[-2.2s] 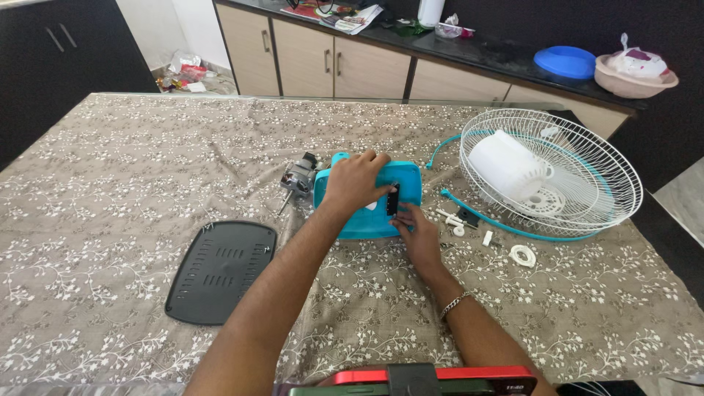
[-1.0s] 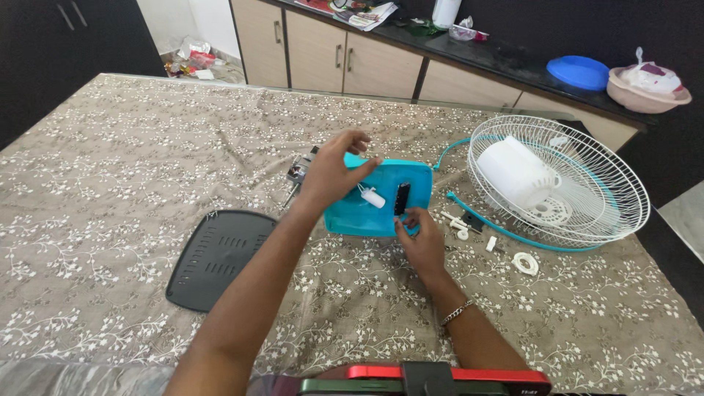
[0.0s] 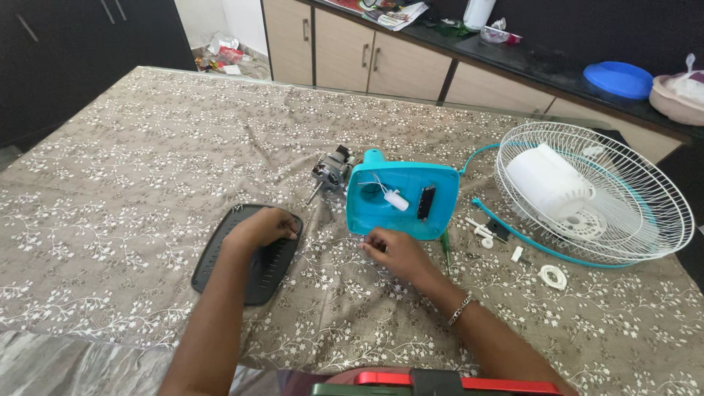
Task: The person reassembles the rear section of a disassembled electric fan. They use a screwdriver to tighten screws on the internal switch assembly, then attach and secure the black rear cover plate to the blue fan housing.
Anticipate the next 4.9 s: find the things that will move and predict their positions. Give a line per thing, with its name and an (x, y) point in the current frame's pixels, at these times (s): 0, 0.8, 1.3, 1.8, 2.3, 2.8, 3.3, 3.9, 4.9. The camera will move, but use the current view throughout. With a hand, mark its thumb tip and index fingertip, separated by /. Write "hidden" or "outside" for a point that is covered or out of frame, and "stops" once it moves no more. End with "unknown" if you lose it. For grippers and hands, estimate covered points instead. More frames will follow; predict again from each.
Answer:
left hand: (292, 238)/(294, 230) (344, 217)/(345, 206) (411, 217)/(420, 205) (418, 202)/(430, 182) (426, 203)/(432, 184) (427, 198)/(432, 185) (429, 196)/(431, 184) stops
right hand: (361, 248)/(370, 246) (377, 230)/(372, 224) (419, 216)/(409, 214) (448, 206)/(445, 202) (444, 203)/(443, 200) (431, 219)/(431, 214) (437, 206)/(435, 201) (439, 192)/(434, 189) (434, 188)/(439, 185)

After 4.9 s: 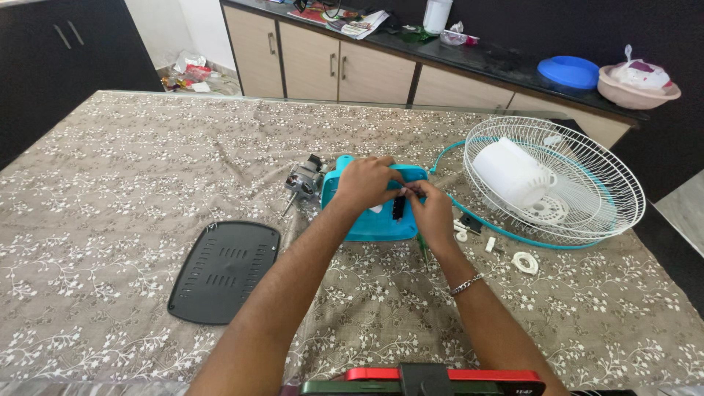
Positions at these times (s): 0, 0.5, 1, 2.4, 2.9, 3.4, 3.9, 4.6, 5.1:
right hand: (403, 189)/(408, 186) (404, 191)/(407, 186) (405, 195)/(406, 186) (407, 193)/(408, 186) (404, 193)/(410, 189) (401, 192)/(411, 184) (400, 189)/(413, 192) (400, 184)/(415, 192) (425, 226)/(433, 229)

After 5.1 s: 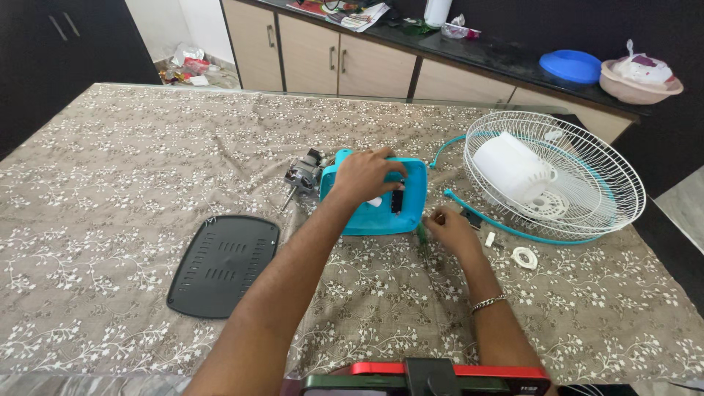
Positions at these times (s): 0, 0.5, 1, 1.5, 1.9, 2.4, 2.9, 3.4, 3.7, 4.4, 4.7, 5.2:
green-handled screwdriver: (422, 238) (431, 222) (452, 200) (429, 202) (427, 206) (420, 208) (416, 202) stops
left hand: (401, 192)/(403, 177) (401, 189)/(401, 182) (401, 193)/(403, 181) (399, 190)/(404, 179) (400, 189)/(402, 179) (401, 188)/(404, 178) (400, 188)/(403, 181) (397, 194)/(404, 181) (398, 193)/(404, 180) (391, 198)/(407, 180) (393, 198)/(405, 181) (387, 196)/(404, 181)
right hand: (425, 221)/(433, 223) (428, 222)/(436, 211) (445, 199)/(447, 193) (416, 199)/(422, 194) (416, 203)/(419, 198) (412, 208)/(414, 203) (414, 210)/(414, 193) (416, 210)/(417, 190) (410, 213)/(410, 201) (409, 211)/(410, 205) (408, 211)/(411, 199) (408, 210)/(412, 197)

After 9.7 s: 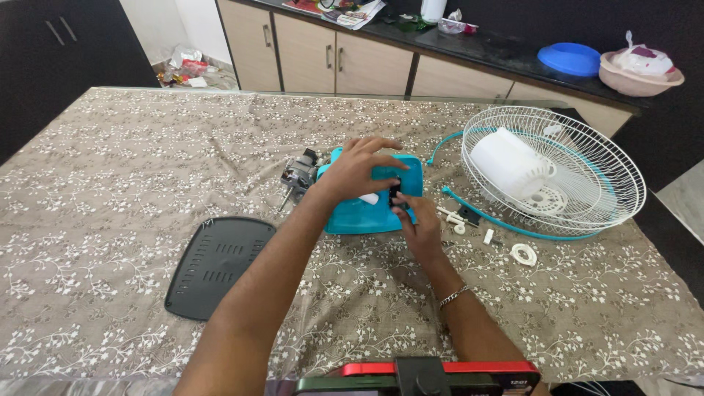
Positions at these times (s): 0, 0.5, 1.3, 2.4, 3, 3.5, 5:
green-handled screwdriver: (405, 207) (386, 225) (383, 233) (396, 226) (414, 216) (415, 212) (409, 216)
left hand: (393, 185)/(403, 168) (281, 217)/(282, 208) (273, 245)/(272, 243) (379, 216)/(385, 218) (387, 208)/(390, 209) (388, 212)/(391, 210) (390, 214)/(395, 209)
right hand: (396, 209)/(400, 195) (379, 225)/(375, 215) (372, 235)/(376, 227) (387, 228)/(389, 217) (405, 218)/(410, 212) (408, 213)/(406, 207) (401, 214)/(403, 208)

